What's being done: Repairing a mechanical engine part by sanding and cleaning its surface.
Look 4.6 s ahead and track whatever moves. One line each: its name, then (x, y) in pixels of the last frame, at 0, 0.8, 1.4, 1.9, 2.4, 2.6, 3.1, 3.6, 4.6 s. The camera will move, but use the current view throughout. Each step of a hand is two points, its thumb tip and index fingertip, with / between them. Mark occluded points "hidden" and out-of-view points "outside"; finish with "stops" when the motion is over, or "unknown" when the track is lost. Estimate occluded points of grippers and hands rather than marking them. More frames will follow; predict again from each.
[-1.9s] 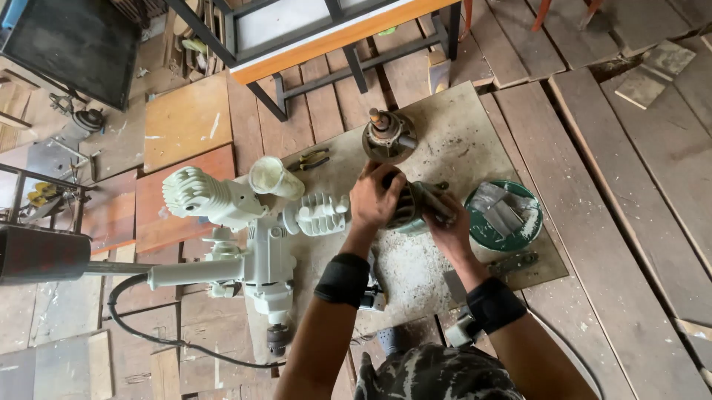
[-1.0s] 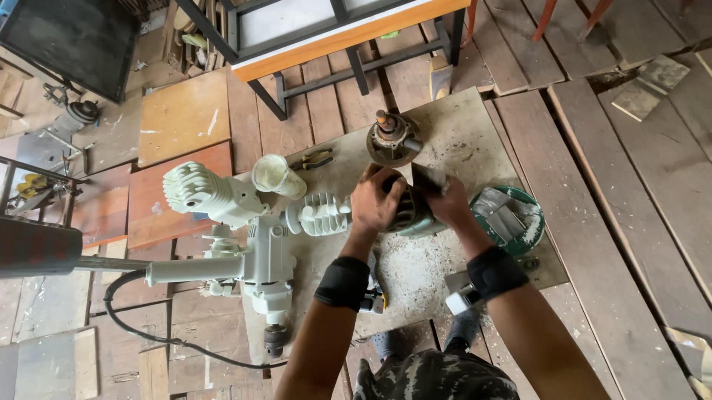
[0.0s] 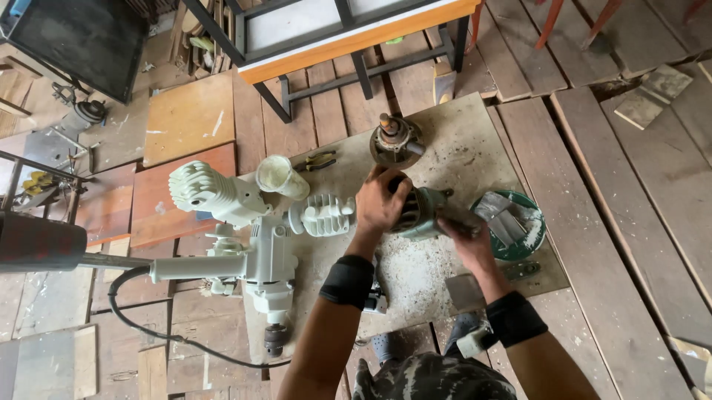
green finned engine part: (417, 211) (433, 208) (440, 201) (437, 200) (432, 216) (433, 216) (435, 223) (427, 227) (399, 219)
dark sandpaper piece: (457, 221) (462, 209) (455, 207) (455, 201) (443, 198) (443, 200) (437, 199) (439, 198) (445, 213)
left hand: (409, 181)/(405, 178) (437, 170)/(429, 169) (452, 223)/(433, 153) (447, 208)/(429, 156) (449, 212)/(397, 169) (447, 211)/(402, 175) (447, 211)/(391, 193) (433, 210)/(392, 193) (390, 191)/(365, 176)
right hand: (438, 224)/(438, 214) (454, 224)/(442, 214) (438, 218)/(442, 216) (438, 213)/(442, 209) (434, 214)/(429, 208) (434, 216)/(432, 211) (432, 217)/(427, 208) stops

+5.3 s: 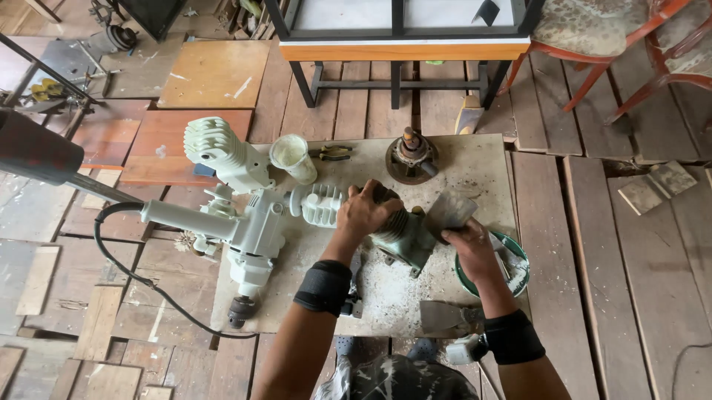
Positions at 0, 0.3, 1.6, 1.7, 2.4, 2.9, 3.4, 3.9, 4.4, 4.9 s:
dark sandpaper piece: (449, 214) (442, 220) (431, 226) (431, 226) (429, 233) (427, 230) (427, 222) (426, 224) (431, 220) (432, 221)
left hand: (402, 204)/(378, 181) (405, 205)/(381, 181) (414, 204)/(391, 177) (413, 202)/(392, 178) (411, 199)/(393, 181) (410, 198)/(392, 182) (408, 201)/(391, 186) (407, 199)/(393, 182) (404, 202)/(392, 190) (407, 204)/(395, 189)
right hand: (445, 232)/(443, 223) (444, 225)/(440, 226) (419, 227)/(433, 221) (417, 227)/(431, 221) (419, 229)/(426, 226) (418, 226)/(423, 220) (421, 217)/(421, 219) (422, 220)/(425, 210) stops

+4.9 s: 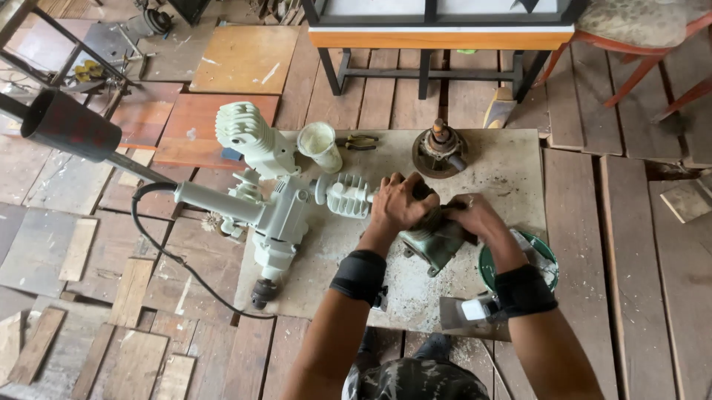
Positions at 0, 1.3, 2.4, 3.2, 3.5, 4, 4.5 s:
dark sandpaper piece: (457, 217) (443, 228) (449, 225) (461, 219) (468, 218) (441, 232) (450, 215)
right hand: (445, 211)/(445, 208) (428, 224)/(439, 226) (443, 222)/(448, 222) (453, 213)/(451, 216) (469, 204)/(481, 198) (427, 233)/(441, 208) (451, 220)/(448, 202)

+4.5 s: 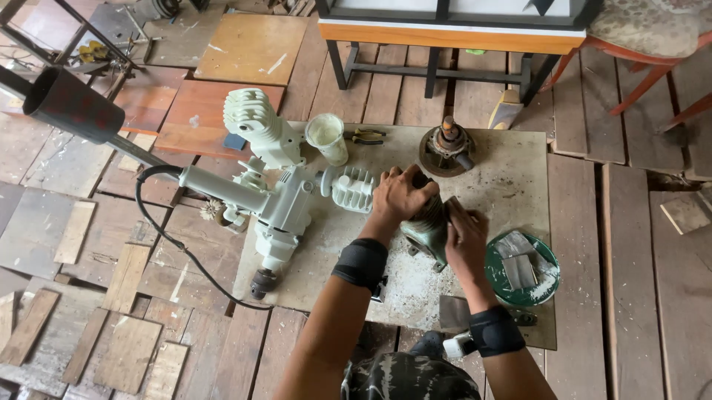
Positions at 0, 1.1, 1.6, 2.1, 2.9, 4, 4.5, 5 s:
dark sandpaper piece: (454, 213) (446, 228) (450, 229) (456, 208) (448, 230) (451, 219) (457, 205) (449, 215)
left hand: (434, 187)/(420, 171) (433, 185)/(420, 170) (435, 186)/(423, 169) (434, 183)/(419, 162) (434, 184)/(421, 165) (431, 188)/(422, 171) (429, 194)/(431, 184) (428, 177)/(412, 159)
right hand: (454, 219)/(452, 201) (446, 238)/(435, 223) (445, 236)/(438, 221) (450, 232)/(442, 220) (439, 237)/(430, 226) (443, 233)/(436, 223) (448, 221)/(440, 214) (439, 229)/(429, 216)

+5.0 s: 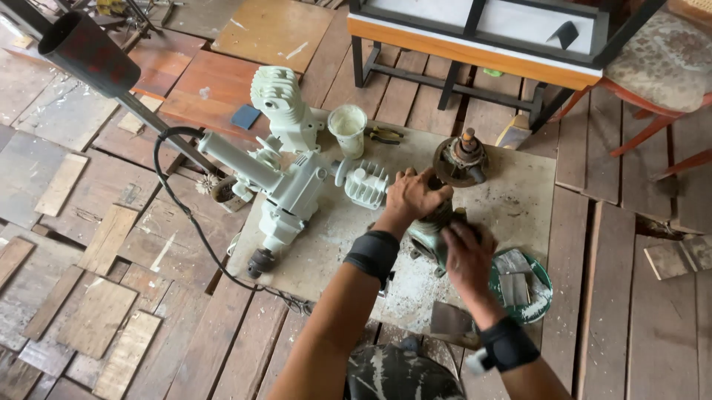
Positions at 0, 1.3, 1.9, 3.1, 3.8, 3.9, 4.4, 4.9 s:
green finned engine part: (432, 227) (431, 227) (431, 228) (431, 237) (451, 240) (452, 243) (459, 261) (454, 261)
dark sandpaper piece: (463, 230) (453, 243) (460, 234) (457, 238) (440, 274) (444, 277) (482, 334) (479, 309)
left hand: (449, 191)/(434, 171) (449, 192)/(432, 170) (449, 193)/(430, 171) (452, 202)/(433, 183) (481, 228)/(452, 194) (483, 233)/(454, 201) (456, 295)/(496, 242) (451, 274)/(483, 242)
right hand: (451, 242)/(444, 228) (445, 259)/(435, 240) (450, 239)/(451, 229) (449, 246)/(447, 234) (426, 285)/(423, 267) (437, 291)/(433, 272) (479, 324)/(489, 315) (478, 302)/(485, 291)

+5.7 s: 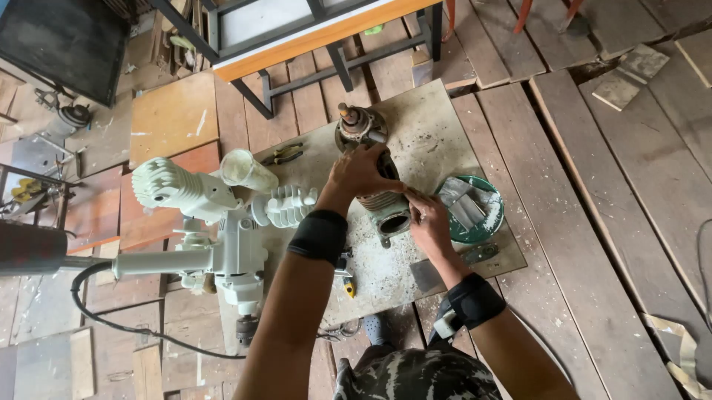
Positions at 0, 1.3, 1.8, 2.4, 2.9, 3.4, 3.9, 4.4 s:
dark sandpaper piece: (415, 201) (405, 202) (402, 210) (405, 210) (401, 212) (397, 215) (394, 218) (401, 215)
right hand: (410, 205)/(403, 188) (406, 207)/(406, 185) (398, 216)/(395, 191) (401, 215)/(402, 191) (402, 222)/(398, 196) (387, 230)/(383, 205) (389, 231)/(381, 208) (397, 233)/(388, 211)

